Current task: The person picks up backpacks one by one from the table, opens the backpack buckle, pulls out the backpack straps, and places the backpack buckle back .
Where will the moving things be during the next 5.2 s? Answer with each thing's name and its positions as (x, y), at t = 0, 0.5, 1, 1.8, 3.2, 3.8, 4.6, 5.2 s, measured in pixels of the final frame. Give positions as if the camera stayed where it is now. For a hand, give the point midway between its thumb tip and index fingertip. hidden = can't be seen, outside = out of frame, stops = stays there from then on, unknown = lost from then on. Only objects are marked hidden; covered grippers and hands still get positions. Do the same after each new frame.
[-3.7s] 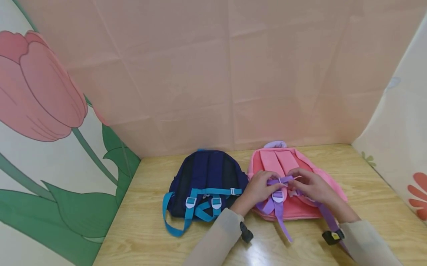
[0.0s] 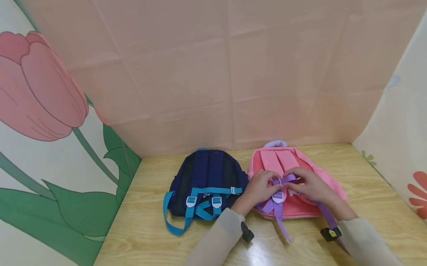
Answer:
right hand: (292, 181) (296, 181) (294, 181) (294, 182) (301, 182) (308, 175) (300, 184) (295, 186)

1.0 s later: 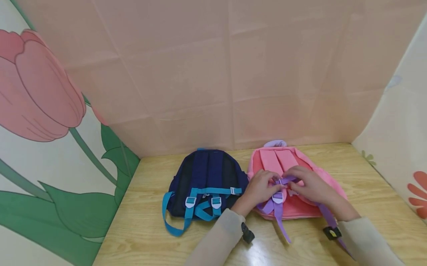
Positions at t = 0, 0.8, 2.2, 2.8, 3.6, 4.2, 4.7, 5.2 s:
right hand: (294, 181) (294, 182) (301, 182) (308, 175) (300, 184) (295, 186) stops

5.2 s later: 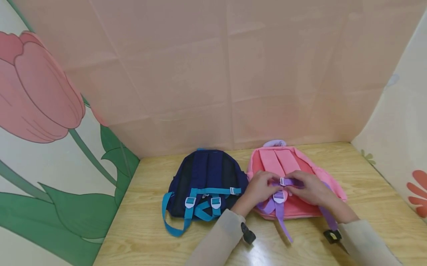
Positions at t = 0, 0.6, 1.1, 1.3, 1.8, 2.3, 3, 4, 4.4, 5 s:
left hand: (290, 183) (293, 184) (291, 186) (291, 187) (291, 188) (291, 189) (291, 190) (300, 190) stops
right hand: (293, 185) (295, 186) (297, 186) (298, 186) (300, 187) (303, 188) (307, 189) (309, 189) (311, 188) (315, 189)

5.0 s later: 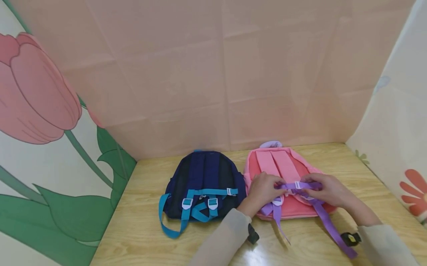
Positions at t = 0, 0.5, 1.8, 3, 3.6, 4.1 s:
right hand: (311, 189) (314, 188) (323, 187) (332, 185) stops

